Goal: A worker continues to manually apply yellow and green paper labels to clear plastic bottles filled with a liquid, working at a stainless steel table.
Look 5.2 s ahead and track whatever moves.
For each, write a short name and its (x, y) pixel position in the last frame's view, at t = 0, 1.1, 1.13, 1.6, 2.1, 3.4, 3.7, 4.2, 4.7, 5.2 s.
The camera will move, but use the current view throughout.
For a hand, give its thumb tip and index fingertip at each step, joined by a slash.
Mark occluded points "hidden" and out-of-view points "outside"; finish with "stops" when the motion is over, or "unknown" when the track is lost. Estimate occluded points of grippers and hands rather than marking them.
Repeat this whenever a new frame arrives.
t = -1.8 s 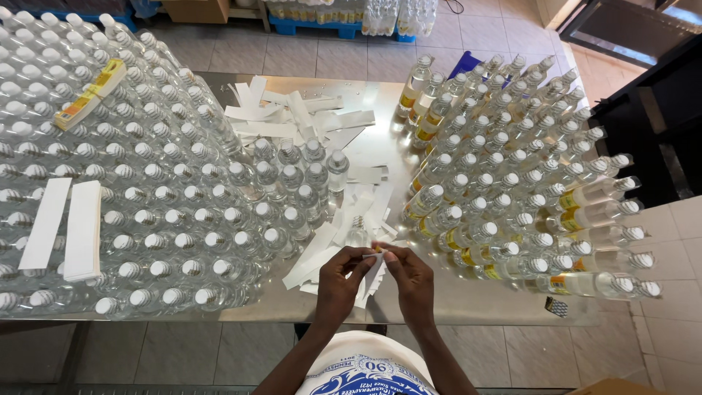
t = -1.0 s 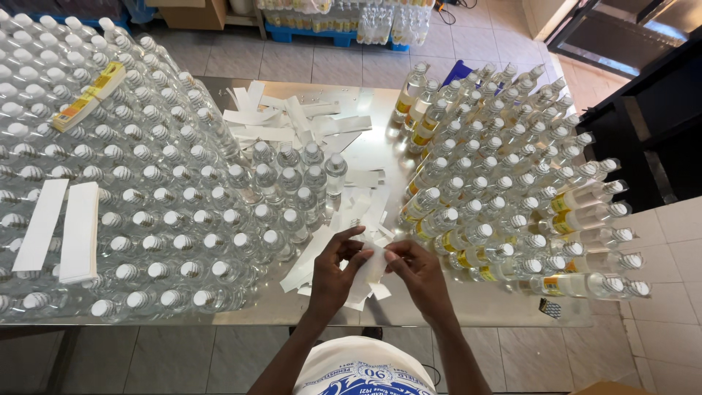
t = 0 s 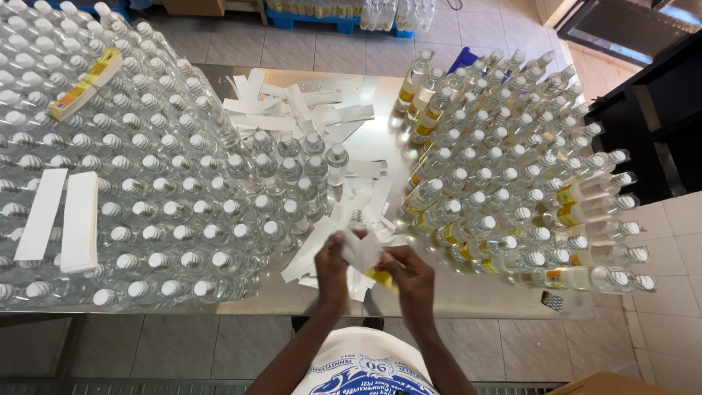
clear plastic bottle with white cap: (358, 224) (358, 224) (358, 224) (358, 224) (358, 224) (358, 224) (358, 224) (349, 238) (370, 230) (357, 248)
yellow and green label: (377, 272) (346, 259) (344, 259) (342, 248) (356, 268) (355, 271) (356, 271) (352, 265) (372, 269) (384, 275)
left hand: (340, 233)/(362, 235) (341, 256)/(343, 251) (340, 256)/(342, 250) (333, 251)/(325, 250) (345, 271)/(339, 271) (346, 271)/(339, 275) (351, 272)/(344, 272) (350, 267)/(343, 268) (353, 259)/(346, 241) (378, 291)/(373, 246)
right hand: (382, 259)/(380, 254) (378, 300)/(369, 298) (379, 299)/(370, 297) (396, 271)/(391, 256) (362, 271)/(361, 281) (360, 273)/(365, 283) (362, 273)/(370, 277) (362, 267)/(363, 266) (377, 279)/(388, 254) (379, 292)/(401, 257)

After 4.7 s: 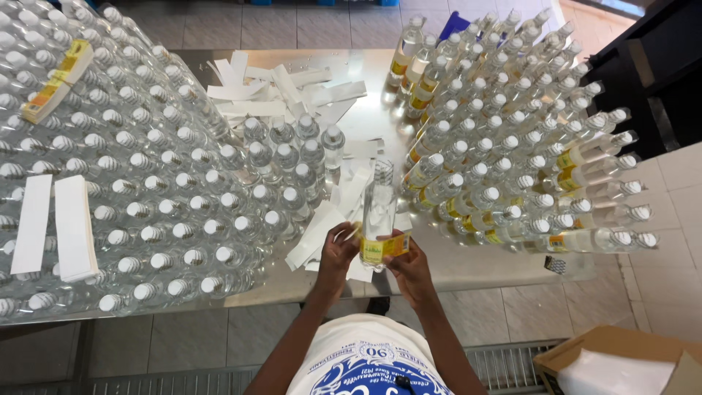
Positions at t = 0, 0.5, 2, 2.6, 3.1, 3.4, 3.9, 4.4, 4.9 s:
clear plastic bottle with white cap: (380, 212) (359, 235) (452, 258) (467, 228) stops
clear plastic bottle with white cap: (332, 148) (332, 148) (332, 148) (332, 148) (332, 148) (332, 148) (335, 148) (367, 185) (360, 207)
yellow and green label: (378, 248) (391, 255) (433, 263) (454, 229) stops
yellow and green label: (32, 224) (32, 224) (32, 224) (32, 224) (38, 220) (28, 218) outside (276, 239) (360, 250)
left hand: (358, 240)/(349, 222) (388, 271)/(379, 225) (421, 270)/(417, 239) (149, 250)/(146, 245) (46, 245)/(8, 248) (32, 247)/(1, 244) outside (239, 239)/(239, 229) (328, 234)/(324, 224)
right hand: (384, 258)/(392, 231) (389, 272)/(409, 234) (434, 269)/(457, 257) (446, 241)/(478, 237) (337, 230)/(335, 214) (308, 222)/(312, 198) (326, 161)/(334, 139) (354, 205)/(379, 195) (350, 220)/(370, 223)

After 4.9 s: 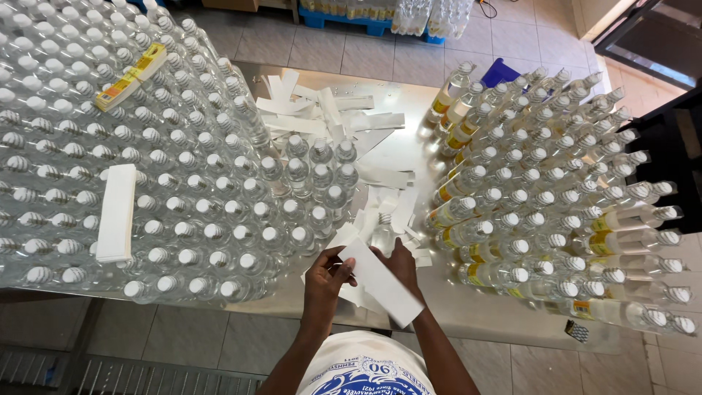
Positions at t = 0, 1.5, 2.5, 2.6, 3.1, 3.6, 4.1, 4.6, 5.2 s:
yellow and green label: (381, 282) (386, 299) (407, 277) (411, 276) (400, 286) (404, 295) (409, 305) (413, 276) (411, 281)
left hand: (352, 261)/(348, 249) (392, 267)/(387, 249) (387, 291)/(378, 257) (381, 287)/(371, 257) (394, 285)/(385, 261) (392, 282)/(385, 267) (401, 290)/(395, 277) (372, 268)/(364, 253) (368, 286)/(381, 263)
right hand: (371, 248)/(390, 253) (408, 273)/(399, 271) (450, 265)/(445, 259) (460, 265)/(456, 261) (389, 294)/(401, 274) (393, 293)/(397, 276) (415, 284)/(407, 281) (443, 288)/(446, 277) (420, 279)/(417, 273)

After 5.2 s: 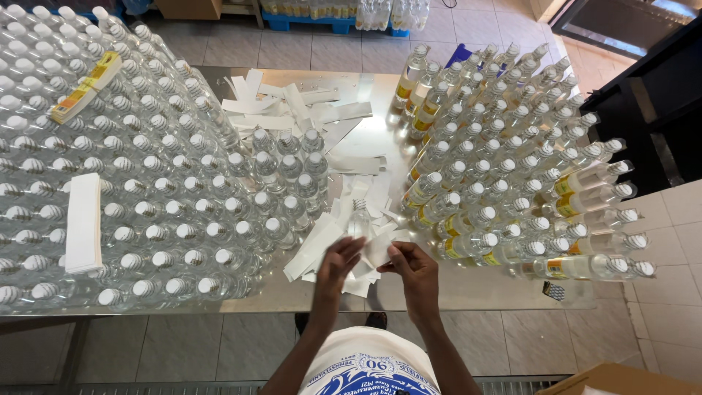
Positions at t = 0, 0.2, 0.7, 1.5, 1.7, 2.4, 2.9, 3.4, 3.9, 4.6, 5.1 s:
yellow and green label: (378, 250) (373, 276) (360, 252) (347, 261) (345, 258) (361, 266) (365, 241) (353, 253) stops
left hand: (338, 260)/(352, 239) (380, 267)/(377, 238) (305, 253)/(308, 246) (331, 258)/(348, 259) (333, 257)/(334, 257) (361, 252)/(362, 247) (369, 279)/(368, 269) (350, 254)/(346, 261) stops
right hand: (391, 250)/(388, 246) (377, 259)/(374, 254) (408, 252)/(406, 248) (372, 295)/(362, 288) (384, 293)/(378, 288) (377, 256)/(376, 254) (380, 243)/(379, 246) (365, 257)/(370, 260) stops

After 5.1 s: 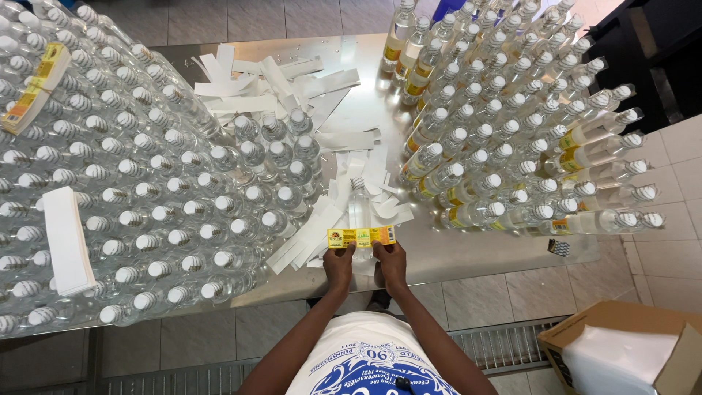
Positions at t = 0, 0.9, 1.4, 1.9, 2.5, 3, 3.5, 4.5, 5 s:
clear plastic bottle with white cap: (359, 215) (368, 204) (371, 182) (331, 256) (363, 271) (428, 266) (476, 279) (506, 219) (512, 206)
yellow and green label: (361, 236) (373, 229) (386, 225) (379, 270) (394, 259) (415, 280) hidden hidden (490, 214)
left hand: (358, 239)/(349, 245) (361, 234)/(350, 228) (357, 222)/(337, 200) (378, 279)/(363, 233) (405, 277)/(376, 217) (430, 280)/(379, 201) (483, 292)/(482, 235) (351, 262)/(346, 238) (350, 263)/(348, 241)
right hand: (371, 239)/(374, 242) (382, 234)/(384, 231) (393, 231)/(400, 217) (392, 274)/(404, 262) (369, 271)/(398, 237) (391, 287)/(415, 232) (421, 296)/(442, 261) (470, 219)/(524, 216) (478, 215)/(514, 199)

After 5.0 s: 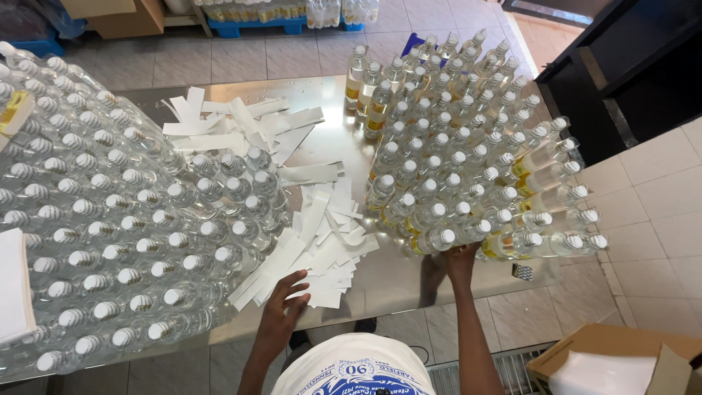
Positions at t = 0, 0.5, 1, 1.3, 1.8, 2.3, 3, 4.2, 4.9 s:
clear plastic bottle with white cap: (467, 234) (507, 242) (503, 222) (508, 229) (502, 230) stops
clear plastic bottle with white cap: (259, 161) (259, 161) (259, 161) (259, 161) (259, 161) (259, 161) (269, 168) (325, 264) (306, 246)
yellow and green label: (452, 241) (488, 244) hidden hidden hidden hidden hidden hidden hidden
white-backed paper label: hidden hidden hidden outside (14, 284) outside outside (288, 265) (299, 283)
left hand: (307, 297)/(305, 274) (280, 295)/(279, 276) (212, 302)/(210, 291) (108, 313)/(107, 304) (29, 298)/outside outside outside (266, 269)/(264, 261) (301, 264)/(309, 258)
right hand: (441, 243)/(473, 226) (479, 246)/(507, 229) (477, 235)/(483, 222) (485, 229)/(497, 232) (431, 256)/(440, 251) (275, 204)/(275, 172) (268, 178)/(265, 150) (335, 247)/(337, 238) (307, 277)/(311, 253)

